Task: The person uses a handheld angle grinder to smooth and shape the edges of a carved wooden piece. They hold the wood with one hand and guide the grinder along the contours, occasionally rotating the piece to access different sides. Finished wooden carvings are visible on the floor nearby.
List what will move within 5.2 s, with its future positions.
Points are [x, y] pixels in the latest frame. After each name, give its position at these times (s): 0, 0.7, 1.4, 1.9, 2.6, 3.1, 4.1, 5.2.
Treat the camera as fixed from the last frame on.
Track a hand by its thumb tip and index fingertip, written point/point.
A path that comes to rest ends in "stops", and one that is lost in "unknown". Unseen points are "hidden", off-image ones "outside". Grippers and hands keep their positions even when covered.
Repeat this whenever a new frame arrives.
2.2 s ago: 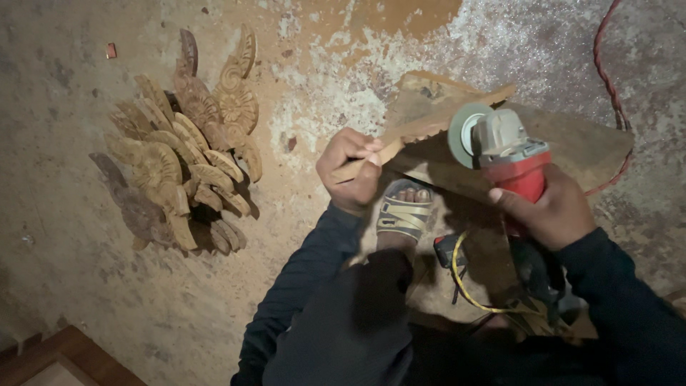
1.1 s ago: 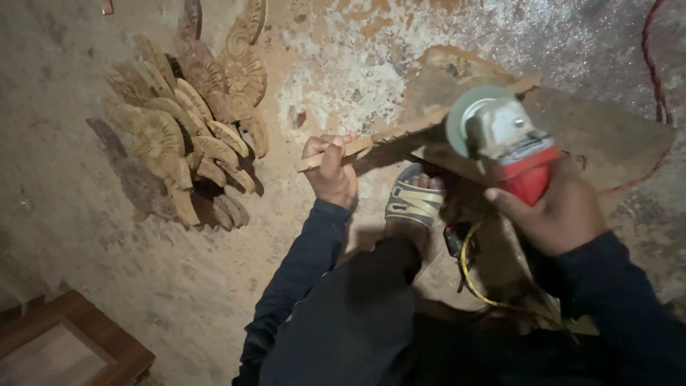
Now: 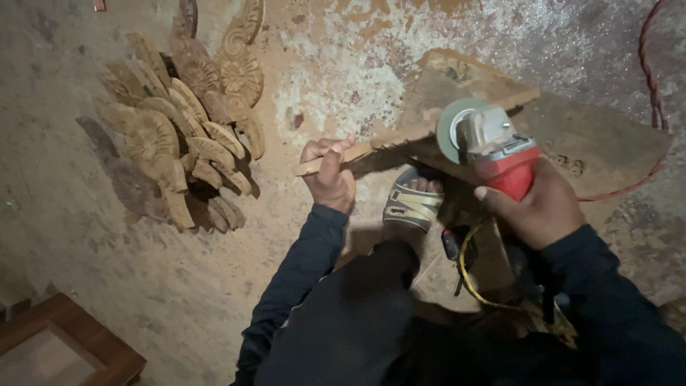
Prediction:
red angle grinder: [506, 172] [542, 157] [488, 166] [499, 168] [537, 156] [490, 167] [572, 145] [485, 166]
carved wooden piece: [418, 131] [387, 140] [391, 149] [381, 149] [365, 145] [361, 147] [349, 142] [346, 149]
left hand: [334, 145]/[326, 152] [316, 154]/[308, 168] [333, 170]/[322, 184] [327, 169]/[316, 179] [292, 149]/[287, 162] [304, 144]/[296, 161] [269, 155]/[267, 162] [272, 159]/[269, 161]
right hand: [483, 194]/[509, 170] [512, 178]/[562, 150] [473, 191]/[515, 146] [480, 191]/[522, 151] [511, 174]/[538, 160] [471, 192]/[512, 148] [540, 161]/[575, 141] [469, 192]/[508, 153]

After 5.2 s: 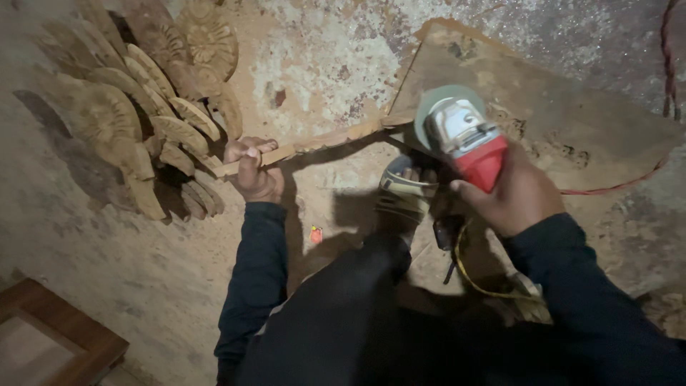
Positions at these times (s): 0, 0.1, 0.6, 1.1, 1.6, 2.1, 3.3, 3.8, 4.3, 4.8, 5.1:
red angle grinder: [479, 161] [494, 158] [541, 144] [559, 140] [553, 145] [526, 159] [527, 153] [475, 171] [503, 166] [532, 154] [496, 167]
carved wooden piece: [332, 139] [333, 139] [342, 133] [335, 133] [338, 133] [344, 130] stops
left hand: [251, 151]/[249, 154] [252, 151]/[250, 154] [250, 148]/[253, 153] [258, 137]/[253, 137] [278, 139]/[279, 134] [277, 139]/[270, 136] [276, 133]/[266, 138] [274, 131]/[266, 135] [274, 129]/[269, 132] stops
right hand: [462, 188]/[502, 147] [470, 184]/[511, 153] [513, 162]/[542, 145] [528, 156]/[556, 135] [520, 165]/[556, 143] [496, 184]/[536, 151] [503, 177]/[534, 158] [462, 202]/[502, 152] [484, 192]/[511, 164] [508, 177]/[534, 157] [474, 195]/[517, 152]

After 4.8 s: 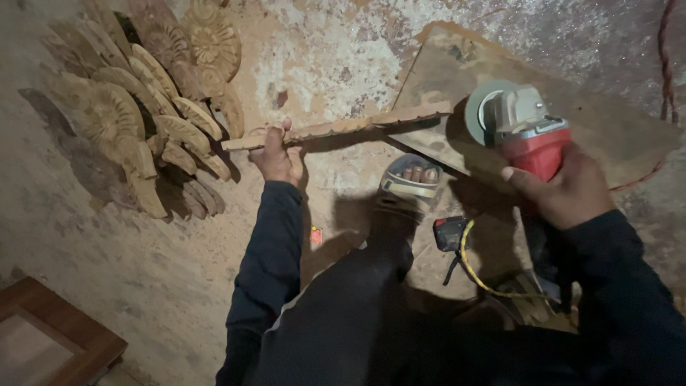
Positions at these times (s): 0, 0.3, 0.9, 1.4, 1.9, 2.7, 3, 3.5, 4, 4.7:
red angle grinder: [534, 152] [497, 166] [500, 164] [533, 148] [551, 151] [499, 182] [476, 186] [496, 177] [507, 175] [497, 180]
left hand: [275, 130]/[271, 131] [276, 128]/[273, 132] [274, 129]/[271, 133] [273, 134]/[274, 133] [275, 129]/[274, 124] [281, 125]/[288, 125] [283, 125]/[290, 127] stops
right hand: [509, 175]/[536, 155] [475, 193]/[519, 150] [478, 189]/[511, 163] [512, 168]/[525, 152] [527, 168]/[539, 151] [468, 206]/[500, 167] [449, 214]/[490, 176] [476, 200]/[491, 174] [485, 196]/[498, 164] [483, 190]/[486, 175]

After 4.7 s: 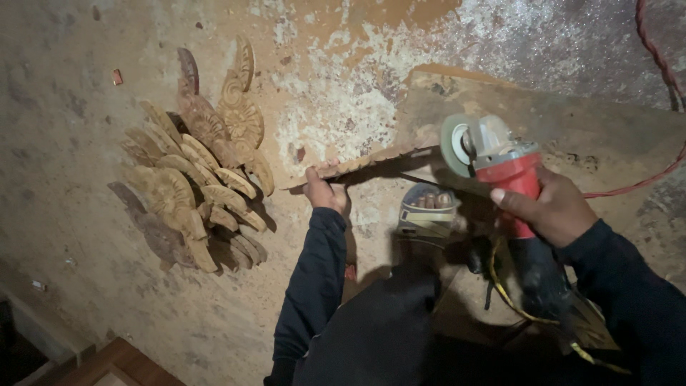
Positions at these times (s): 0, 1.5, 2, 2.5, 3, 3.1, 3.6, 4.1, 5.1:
red angle grinder: [511, 184] [527, 169] [545, 155] [510, 166] [563, 140] [571, 138] [597, 118] [599, 109] [582, 117]
carved wooden piece: [367, 159] [366, 155] [368, 152] [361, 152] [367, 146] [366, 147] [369, 155] [406, 135] [409, 130]
left hand: [311, 166]/[318, 167] [307, 161]/[309, 160] [308, 162]/[305, 158] [309, 160]/[301, 158] [308, 153]/[292, 157] [306, 151]/[291, 153] [336, 119]/[313, 111] [398, 107]/[366, 77] [442, 222]/[459, 214]
right hand: [497, 196]/[502, 181] [505, 200]/[542, 161] [518, 184]/[556, 154] [490, 195]/[526, 153] [534, 156]/[551, 136] [541, 153]/[557, 130] [574, 137]/[585, 127] [572, 122]/[583, 114] [555, 132]/[571, 106]

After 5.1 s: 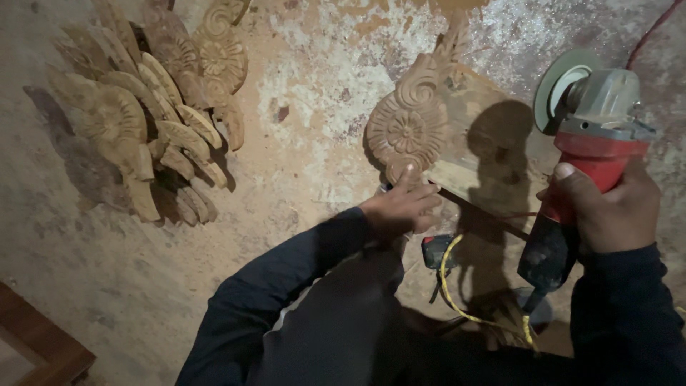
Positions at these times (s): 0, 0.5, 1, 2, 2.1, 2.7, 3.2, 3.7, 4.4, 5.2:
red angle grinder: [592, 163] [591, 162] [593, 164] [614, 161] [621, 160] [576, 183] [518, 194] [508, 195] [523, 191] [524, 195]
carved wooden piece: [409, 127] [412, 125] [456, 117] [465, 106] [465, 104] [464, 90] [463, 107] [457, 111] [463, 114] [466, 110]
left hand: [417, 226]/[435, 222] [428, 211]/[431, 210] [429, 209]/[440, 206] [422, 200]/[442, 194] [429, 197]/[442, 183] [411, 101]/[409, 107] [423, 147]/[410, 151] [428, 154]/[416, 157] stops
right hand: [565, 171]/[583, 150] [565, 173]/[581, 154] [566, 174]/[584, 151] [582, 170]/[601, 158] [589, 170]/[606, 155] [539, 196]/[589, 169] [489, 215]/[543, 179] [483, 217]/[548, 163] [491, 212]/[542, 179] [495, 214]/[547, 181]

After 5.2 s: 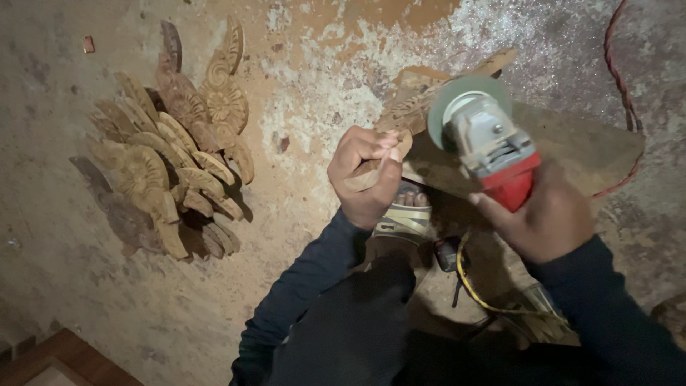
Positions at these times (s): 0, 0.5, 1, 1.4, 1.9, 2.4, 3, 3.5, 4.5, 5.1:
red angle grinder: [506, 178] [484, 180] [493, 180] [520, 167] [517, 172] [477, 184] [507, 173] [529, 159] [453, 200] [505, 179]
carved wooden piece: [418, 109] [405, 112] [410, 112] [428, 110] [423, 110] [402, 116] [418, 114] [412, 116] [400, 129] [404, 134]
left hand: [392, 153]/[382, 156] [393, 155]/[384, 159] [391, 154]/[379, 160] [382, 155]/[374, 159] [383, 160]/[373, 165] [386, 167]/[376, 170] [375, 162]/[369, 165] [332, 155]/[329, 159] [326, 162]/[324, 163] [322, 163]/[318, 167]
right hand: [480, 201]/[527, 160] [463, 206]/[514, 140] [469, 205]/[515, 160] [497, 186]/[517, 164] [488, 198]/[530, 159] [461, 209]/[506, 145] [481, 197]/[513, 160] [501, 178]/[531, 154] [441, 228]/[469, 171] [485, 197]/[500, 176]

